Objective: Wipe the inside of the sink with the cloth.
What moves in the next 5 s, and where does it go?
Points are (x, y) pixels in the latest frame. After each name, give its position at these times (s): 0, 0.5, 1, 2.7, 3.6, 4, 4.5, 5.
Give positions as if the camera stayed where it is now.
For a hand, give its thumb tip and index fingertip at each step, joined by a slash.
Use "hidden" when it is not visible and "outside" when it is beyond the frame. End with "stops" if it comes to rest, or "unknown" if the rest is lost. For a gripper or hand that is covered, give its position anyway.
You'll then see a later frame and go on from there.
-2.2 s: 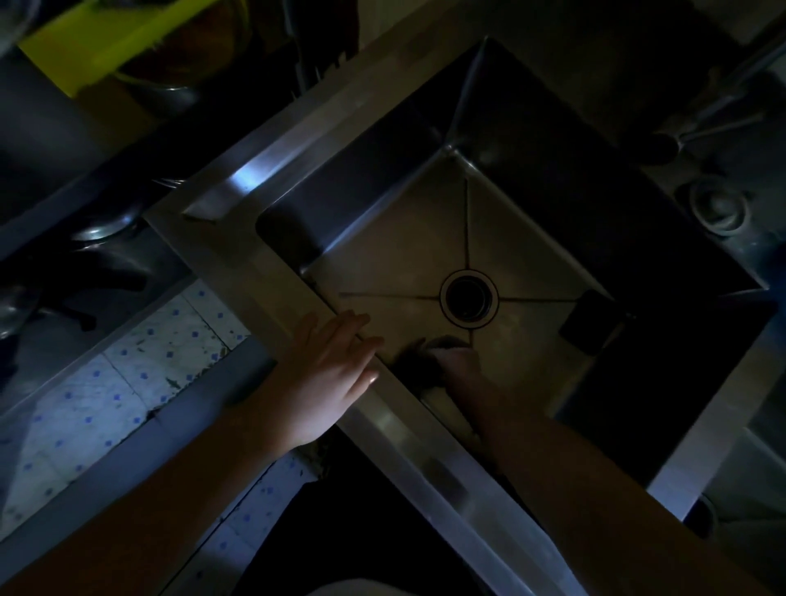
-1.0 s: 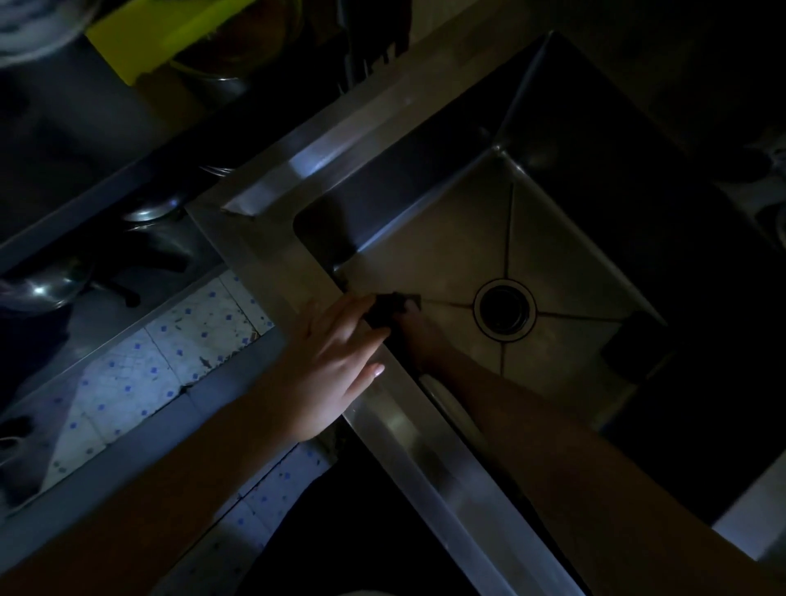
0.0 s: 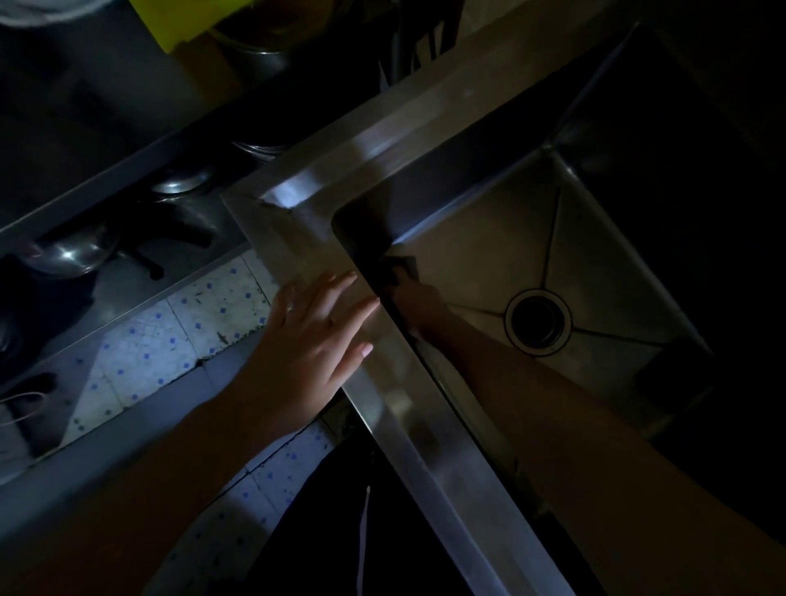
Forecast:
dark grey cloth: (395, 273) (480, 390) (524, 461) (613, 403) (611, 412) (532, 463) (499, 410) (510, 386)
left hand: (366, 342)/(366, 306) (399, 382)/(403, 340) (489, 452)/(491, 404) (493, 461)/(497, 423) (479, 471)/(484, 434) (450, 460)/(464, 432) (447, 423)/(447, 396) (431, 389)/(432, 368)
right hand: (392, 302)/(378, 283) (479, 427)/(464, 399) (530, 475)/(517, 447) (596, 426)/(640, 404) (608, 440)/(615, 422) (529, 470)/(533, 464) (488, 408)/(498, 400) (499, 392)/(515, 397)

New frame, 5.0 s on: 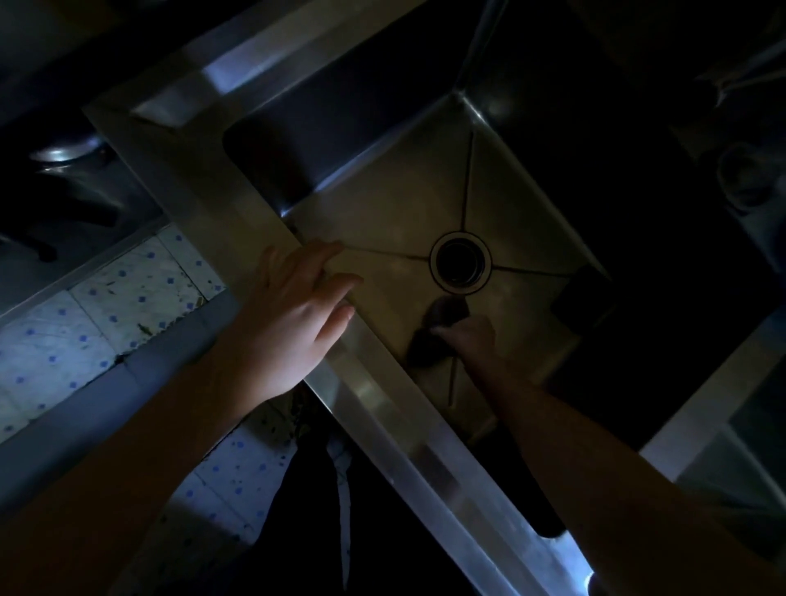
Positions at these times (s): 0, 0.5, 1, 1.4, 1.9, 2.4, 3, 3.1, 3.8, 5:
dark grey cloth: (438, 323) (516, 313) (508, 242) (487, 164) (421, 196) (404, 161) (436, 299) (450, 308) (448, 385) (511, 314)
left hand: (344, 305)/(346, 288) (350, 288)/(349, 271) (360, 255)/(359, 235) (351, 165)/(356, 145) (370, 120)/(380, 79) (379, 107)/(379, 78) (367, 117)/(376, 79) (361, 140)/(373, 107) (354, 236)/(367, 205) (267, 226)/(261, 141)
right hand: (428, 330)/(445, 334) (518, 320)/(534, 319) (505, 258)/(510, 247) (487, 191)/(487, 181) (438, 228)/(418, 216) (408, 184)/(397, 172) (446, 306)/(429, 298) (464, 316)/(445, 305) (466, 381)/(462, 383) (516, 297)/(497, 266)

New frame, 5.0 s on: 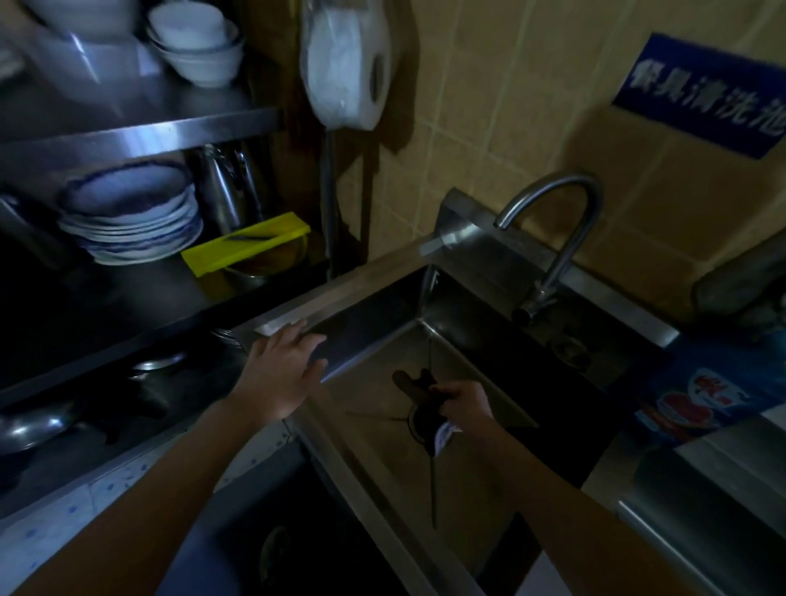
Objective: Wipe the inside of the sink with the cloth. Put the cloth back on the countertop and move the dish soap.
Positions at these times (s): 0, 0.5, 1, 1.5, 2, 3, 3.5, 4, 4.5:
dark grey cloth: (427, 401) (369, 307) (293, 188) (236, 88) (184, 83) (199, 92) stops
left hand: (324, 356)/(323, 331) (257, 275)/(261, 252) (164, 171)/(168, 153) (107, 111)/(116, 99) (107, 94)/(117, 76) (304, 193)/(318, 183) (459, 275)/(473, 262) (588, 329)/(602, 317) (648, 370)/(660, 346)
right hand: (443, 409)/(432, 394) (387, 311)/(371, 295) (308, 183)/(295, 170) (239, 75)/(232, 68) (202, 88)/(191, 78) (379, 221)/(375, 199) (532, 329)/(532, 298) (662, 425)/(673, 390) (710, 455)/(735, 436)

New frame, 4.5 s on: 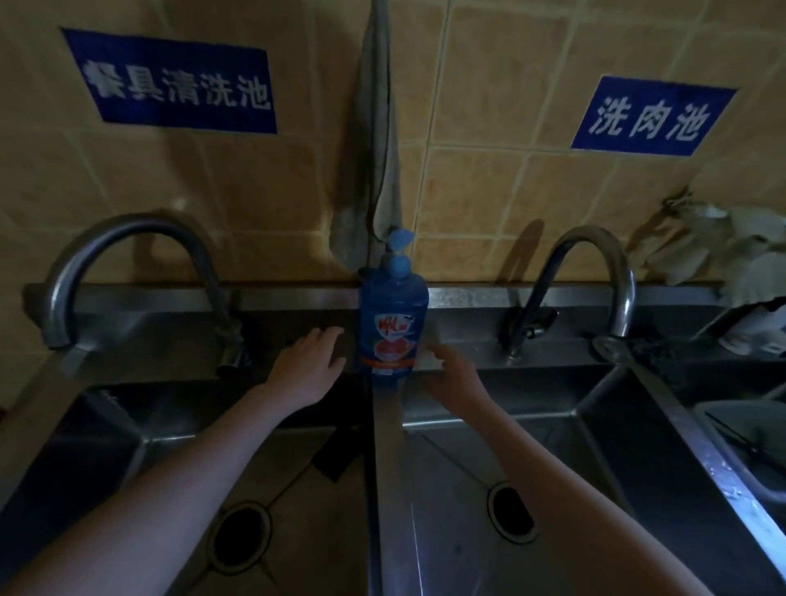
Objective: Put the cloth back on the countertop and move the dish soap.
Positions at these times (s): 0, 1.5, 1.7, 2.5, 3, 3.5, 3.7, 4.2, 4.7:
blue dish soap pump bottle: (392, 322) (361, 323) (325, 332) outside hidden hidden hidden hidden hidden
left hand: (345, 352)/(341, 323) (364, 332)/(334, 284) (322, 343)/(291, 288) outside unknown
right hand: (422, 377)/(426, 347) (368, 360)/(382, 303) (335, 372)/(344, 304) outside unknown

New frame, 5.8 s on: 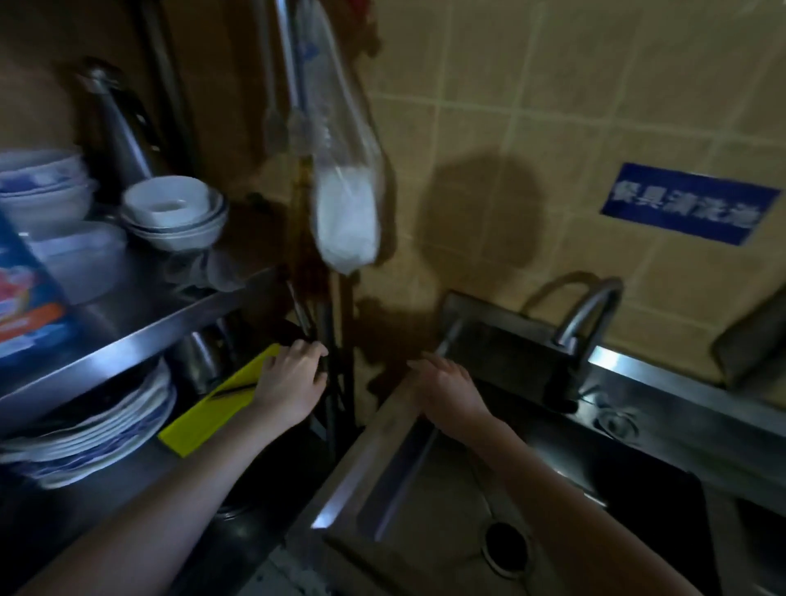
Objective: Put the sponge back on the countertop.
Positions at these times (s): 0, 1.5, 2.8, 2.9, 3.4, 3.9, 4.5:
dark rectangular sponge: hidden (610, 534) (565, 546) (561, 542) (533, 484) (465, 410) (268, 355)
left hand: (326, 365)/(327, 347) (517, 465)/(522, 456) (489, 471)/(490, 464) (486, 468)/(485, 461) (439, 436)/(441, 427) (343, 402)/(343, 390) (108, 432)/(108, 409)
right hand: (413, 387)/(406, 360) (588, 526)/(598, 511) (571, 554)/(580, 527) (569, 549)/(573, 522) (537, 504)/(545, 470) (463, 432)/(462, 401) (272, 381)/(267, 352)

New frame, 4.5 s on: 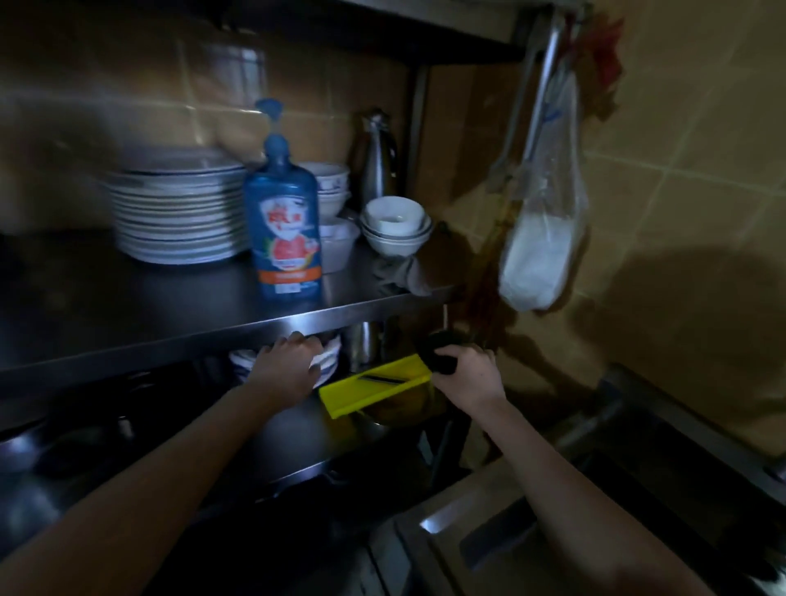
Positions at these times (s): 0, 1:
dark rectangular sponge: (437, 351) (213, 296)
left hand: (317, 364)/(319, 348) (105, 348)/(103, 333)
right hand: (432, 374)/(432, 350) (209, 315)/(214, 297)

